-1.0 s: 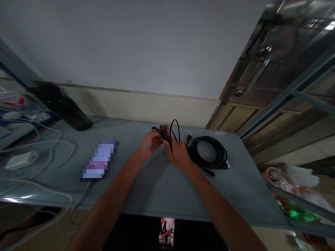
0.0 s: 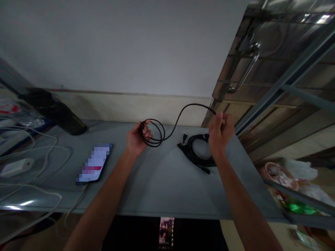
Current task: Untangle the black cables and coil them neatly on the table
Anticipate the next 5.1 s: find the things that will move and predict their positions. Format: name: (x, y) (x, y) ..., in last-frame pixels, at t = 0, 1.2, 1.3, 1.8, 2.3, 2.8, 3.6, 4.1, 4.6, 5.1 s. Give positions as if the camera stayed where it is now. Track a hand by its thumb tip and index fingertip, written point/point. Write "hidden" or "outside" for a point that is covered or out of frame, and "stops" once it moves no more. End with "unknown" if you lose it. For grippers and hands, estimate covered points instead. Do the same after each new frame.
black cable: (166, 133) (185, 135) (183, 135) (168, 134) (162, 137) (168, 139) (161, 147) (156, 155) stops
left hand: (141, 122)/(149, 121) (134, 121)/(139, 118) (137, 122)/(143, 119) (152, 124)/(161, 127) (157, 125)/(165, 125) (162, 129)/(169, 136) (158, 135)/(161, 141) (162, 136)/(160, 134) (160, 141)/(161, 142) (158, 142)/(161, 140)
right hand: (220, 114)/(214, 123) (262, 124)/(247, 130) (256, 123)/(241, 129) (187, 141)/(183, 139) (166, 156)/(163, 153) (162, 160)/(162, 159) (157, 171)/(161, 168) (157, 177)/(156, 169) (171, 151)/(169, 147) (196, 164)/(197, 157)

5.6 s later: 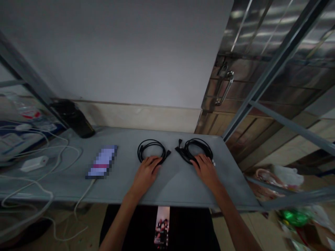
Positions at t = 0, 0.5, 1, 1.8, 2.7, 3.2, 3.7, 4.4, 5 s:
black cable: (198, 151) (200, 149) (267, 126) (190, 183) (184, 175) (184, 173) (183, 173) (169, 188) (170, 183)
left hand: (160, 166)/(164, 159) (158, 166)/(161, 160) (166, 173)/(165, 161) (188, 210)/(191, 208) (132, 191)/(134, 190) (109, 185)/(113, 183) (106, 184)/(109, 182) (149, 178)/(150, 179) (171, 184)/(170, 161)
right hand: (192, 161)/(192, 160) (201, 156)/(199, 158) (302, 135)/(276, 147) (201, 187)/(194, 179) (243, 191)/(232, 191) (256, 192)/(247, 191) unknown

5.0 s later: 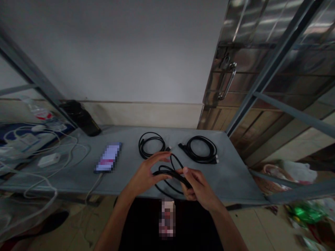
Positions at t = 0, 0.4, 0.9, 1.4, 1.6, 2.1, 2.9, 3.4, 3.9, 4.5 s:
black cable: (171, 176) (179, 172) (179, 173) (172, 172) (172, 173) (174, 178) (158, 178) (147, 146) (151, 146) (151, 146)
left hand: (173, 176)/(171, 155) (171, 162)/(171, 166) (170, 158)/(171, 161) (166, 158)/(168, 153) (162, 160)/(164, 156) (169, 172)/(170, 175) (142, 171)/(156, 164) (140, 159)/(140, 150) (139, 162)/(144, 151) (145, 161)/(148, 154)
right hand: (183, 169)/(174, 179) (195, 164)/(192, 178) (203, 166)/(195, 165) (182, 171)/(176, 172) (180, 167)/(178, 177) (181, 173)/(187, 184) (157, 167)/(173, 189) (139, 154)/(146, 151) (172, 157)/(176, 146) (198, 165)/(201, 162)

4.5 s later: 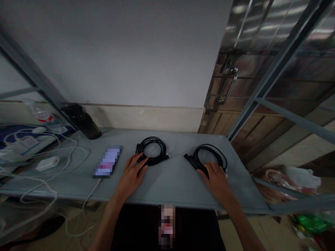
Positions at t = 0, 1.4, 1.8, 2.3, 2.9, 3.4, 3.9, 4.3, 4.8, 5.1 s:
black cable: (209, 158) (210, 155) (214, 152) (213, 150) (210, 145) (171, 178) (172, 184) (150, 187) (148, 191) (157, 164)
left hand: (146, 166)/(149, 158) (148, 164)/(148, 154) (147, 165)/(147, 153) (151, 167)/(151, 156) (168, 189)/(174, 175) (86, 199)/(102, 194) (88, 192)/(98, 182) (121, 184)/(134, 178) (135, 171)/(142, 171) (146, 157)/(151, 158)
right hand: (199, 171)/(203, 167) (213, 156)/(213, 159) (217, 148)/(217, 152) unknown

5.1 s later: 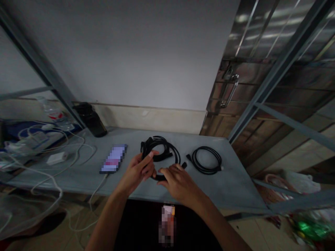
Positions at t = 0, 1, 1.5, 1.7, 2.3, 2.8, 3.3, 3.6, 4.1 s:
black cable: (162, 160) (159, 147) stops
black cable: (206, 160) (206, 160) (206, 160) (205, 159) (205, 161) (206, 160) (208, 159) (197, 164) (180, 170)
left hand: (153, 153)/(157, 155) (160, 155)/(162, 151) (161, 156)/(162, 152) (160, 155)/(160, 152) (159, 155)/(158, 154) (161, 157)/(158, 152) (162, 155)/(161, 153) (193, 180)/(194, 165) (152, 172)/(159, 165)
right hand: (157, 184)/(158, 179) (162, 157)/(161, 152) (188, 162)/(194, 153) (194, 169)/(199, 166) (196, 168)/(199, 171) (197, 168)/(199, 169) (203, 165)/(204, 168) (199, 167)/(193, 167) (216, 173)/(205, 173)

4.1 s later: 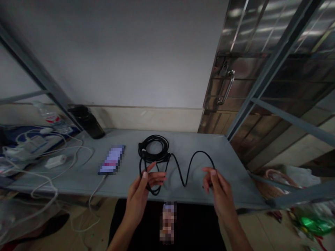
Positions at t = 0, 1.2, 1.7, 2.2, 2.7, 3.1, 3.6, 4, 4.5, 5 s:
black cable: (177, 169) (188, 180) (180, 180) (157, 177) (160, 151) (153, 149) (154, 149) (156, 149) (180, 152) (194, 154)
left hand: (147, 172)/(156, 164) (103, 175)/(109, 166) (124, 174)/(133, 169) (154, 161)/(163, 160) (154, 147)/(157, 148) (145, 144)/(141, 140) (147, 145)/(144, 141) (151, 147)/(148, 142) (148, 146)/(149, 145) (148, 146)/(149, 146)
right hand: (212, 171)/(202, 171) (293, 196)/(283, 203) (231, 183)/(221, 177) (163, 187)/(156, 184) (152, 171)/(155, 167) (153, 156)/(154, 153) (148, 167)/(153, 155) (146, 164)/(154, 156) (175, 167)/(179, 161) (210, 149)/(210, 150)

